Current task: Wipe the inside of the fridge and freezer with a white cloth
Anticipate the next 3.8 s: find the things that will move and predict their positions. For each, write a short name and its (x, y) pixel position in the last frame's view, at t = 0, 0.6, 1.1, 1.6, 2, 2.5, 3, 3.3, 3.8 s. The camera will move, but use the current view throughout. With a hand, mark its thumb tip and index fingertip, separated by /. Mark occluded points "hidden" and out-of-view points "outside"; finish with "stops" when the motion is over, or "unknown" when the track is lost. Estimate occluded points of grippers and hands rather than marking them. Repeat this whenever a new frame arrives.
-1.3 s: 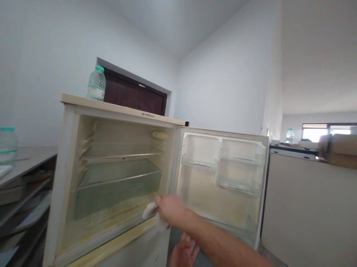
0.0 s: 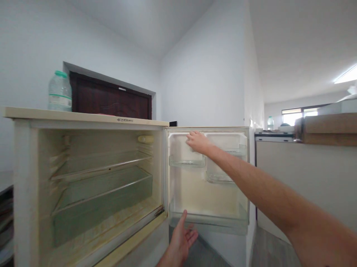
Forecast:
white cloth: (192, 138) (177, 152) (187, 159) (211, 130) (216, 141) (214, 143) (241, 138) (242, 166) (207, 162)
right hand: (190, 143)/(188, 145) (183, 150)/(178, 150) (196, 157)/(191, 159) (214, 134)/(212, 130) (222, 144)/(220, 142) (220, 147)/(214, 149) (246, 145)/(243, 142) (243, 169)/(242, 168) (208, 166)/(208, 161)

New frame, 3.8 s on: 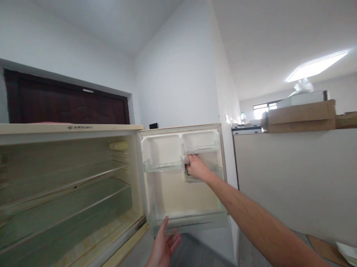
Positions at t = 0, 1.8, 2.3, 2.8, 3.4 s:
white cloth: (187, 162) (211, 189) (158, 179) (158, 205) (186, 209)
left hand: (167, 220)/(167, 222) (169, 219)/(170, 223) (168, 220)/(173, 222) (170, 229)/(170, 228) (169, 224)/(171, 226)
right hand: (188, 165)/(187, 160) (210, 185)/(212, 182) (160, 183)/(158, 172) (162, 213)/(159, 208) (191, 205)/(189, 203)

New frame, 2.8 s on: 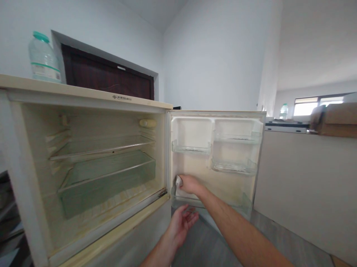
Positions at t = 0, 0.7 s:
white cloth: (178, 182) (205, 193)
right hand: (181, 190)/(179, 185) (210, 190)/(209, 188)

